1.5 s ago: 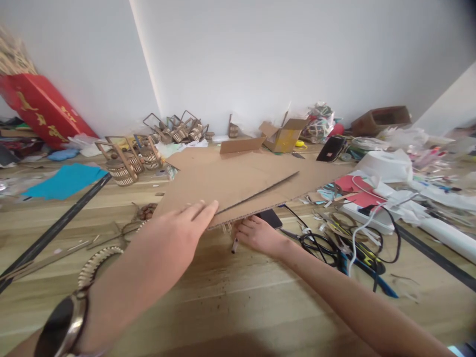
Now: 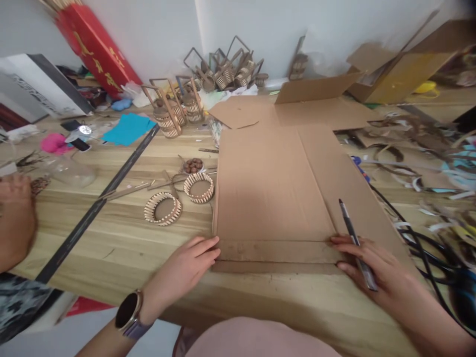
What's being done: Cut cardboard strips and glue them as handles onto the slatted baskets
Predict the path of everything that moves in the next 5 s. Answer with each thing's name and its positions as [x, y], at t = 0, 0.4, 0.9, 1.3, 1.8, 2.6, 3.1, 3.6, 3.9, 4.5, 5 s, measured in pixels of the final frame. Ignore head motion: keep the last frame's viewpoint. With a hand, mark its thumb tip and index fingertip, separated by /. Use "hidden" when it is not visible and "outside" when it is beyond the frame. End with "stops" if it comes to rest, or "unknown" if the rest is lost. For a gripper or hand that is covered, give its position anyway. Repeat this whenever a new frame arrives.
black and clear pen: [357, 245] [356, 247] [359, 257] [360, 257] [359, 256] stops
right hand: [339, 264]/[333, 251] [336, 265]/[332, 253] [341, 269]/[333, 261] stops

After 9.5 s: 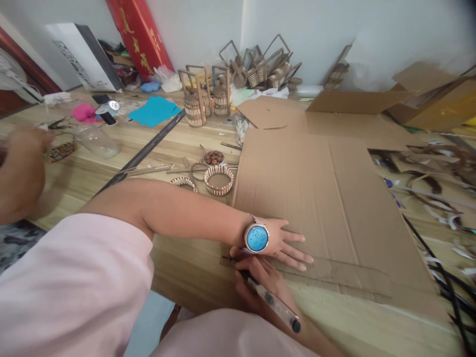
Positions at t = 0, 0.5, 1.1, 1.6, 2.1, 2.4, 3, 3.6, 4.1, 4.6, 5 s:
large brown cardboard sheet: [315, 203] [315, 203] [315, 203] [315, 203] [315, 203] [315, 203] [315, 203] [315, 203] [315, 203] [315, 203] [304, 208]
clear plastic ruler: [306, 267] [305, 267] [300, 265] [296, 265] [294, 266] [293, 266] [293, 264] [294, 266] [294, 266] [309, 269] [312, 271]
black and clear pen: [266, 296] [301, 300] [442, 333] [387, 317] [405, 323] [405, 322] outside [422, 353] [409, 328] [416, 323] [399, 325]
left hand: [264, 252]/[301, 262] [246, 253]/[300, 269] [243, 251]/[299, 270] [248, 253]/[291, 278] [271, 248]/[323, 289] [272, 248]/[332, 290] [284, 260]/[333, 281] [268, 246]/[328, 289] [272, 252]/[329, 284] [294, 285]/[311, 272] [290, 274]/[292, 272]
right hand: [244, 274]/[237, 274] [269, 275]/[266, 280] [391, 306]/[385, 308] [352, 280]/[342, 273] [368, 285]/[354, 275] [368, 287]/[355, 278] [388, 305]/[369, 283] [354, 299]/[344, 302] [383, 295]/[362, 288] [387, 300]/[375, 283] [372, 299]/[364, 285]

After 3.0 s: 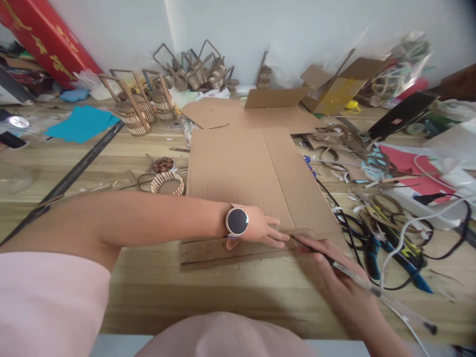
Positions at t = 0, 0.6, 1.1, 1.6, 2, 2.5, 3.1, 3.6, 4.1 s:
clear plastic ruler: [251, 246] [250, 247] [249, 248] [262, 245] [264, 247] [268, 241] [265, 242] stops
black and clear pen: [353, 277] [329, 278] [325, 264] [331, 258] [323, 264] [336, 257] [343, 255] [345, 261] [348, 263]
left hand: [243, 245]/[281, 248] [227, 238]/[278, 257] [230, 242]/[277, 253] [251, 264]/[262, 248] [245, 256]/[248, 253] [261, 246]/[263, 245] [238, 252]/[242, 252] [240, 256]/[244, 259] [243, 255]/[247, 259]
right hand: [309, 253]/[297, 241] [289, 257]/[285, 263] [308, 246]/[298, 246] [314, 248]/[307, 239] [306, 252]/[300, 243] [323, 243]/[312, 237] [329, 242]/[318, 235] [334, 248]/[325, 245] [337, 249]/[326, 246]

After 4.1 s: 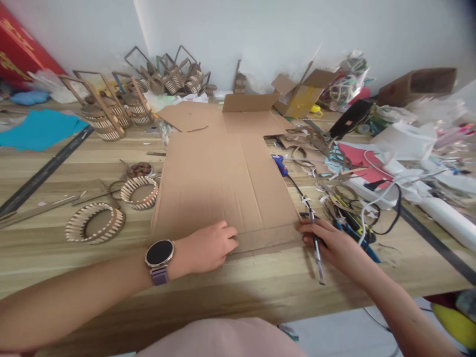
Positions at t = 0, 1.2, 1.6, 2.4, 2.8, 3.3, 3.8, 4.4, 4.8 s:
black and clear pen: [317, 247] [320, 249] [320, 250] [282, 273] [279, 272] [368, 260] [332, 262] [369, 257] [313, 249]
left hand: [225, 252]/[229, 256] [229, 246]/[226, 253] [229, 236]/[238, 244] [233, 234]/[241, 250] [234, 236]/[249, 250] [244, 241]/[268, 248] [242, 239]/[261, 249] [241, 237]/[251, 251] [240, 233]/[239, 244]
right hand: [308, 236]/[299, 235] [310, 236]/[305, 241] [309, 236]/[303, 238] [252, 260]/[249, 266] [249, 258]/[246, 265] [325, 246]/[326, 249] [298, 247]/[298, 257] [327, 244]/[328, 250] [304, 238]/[296, 236]

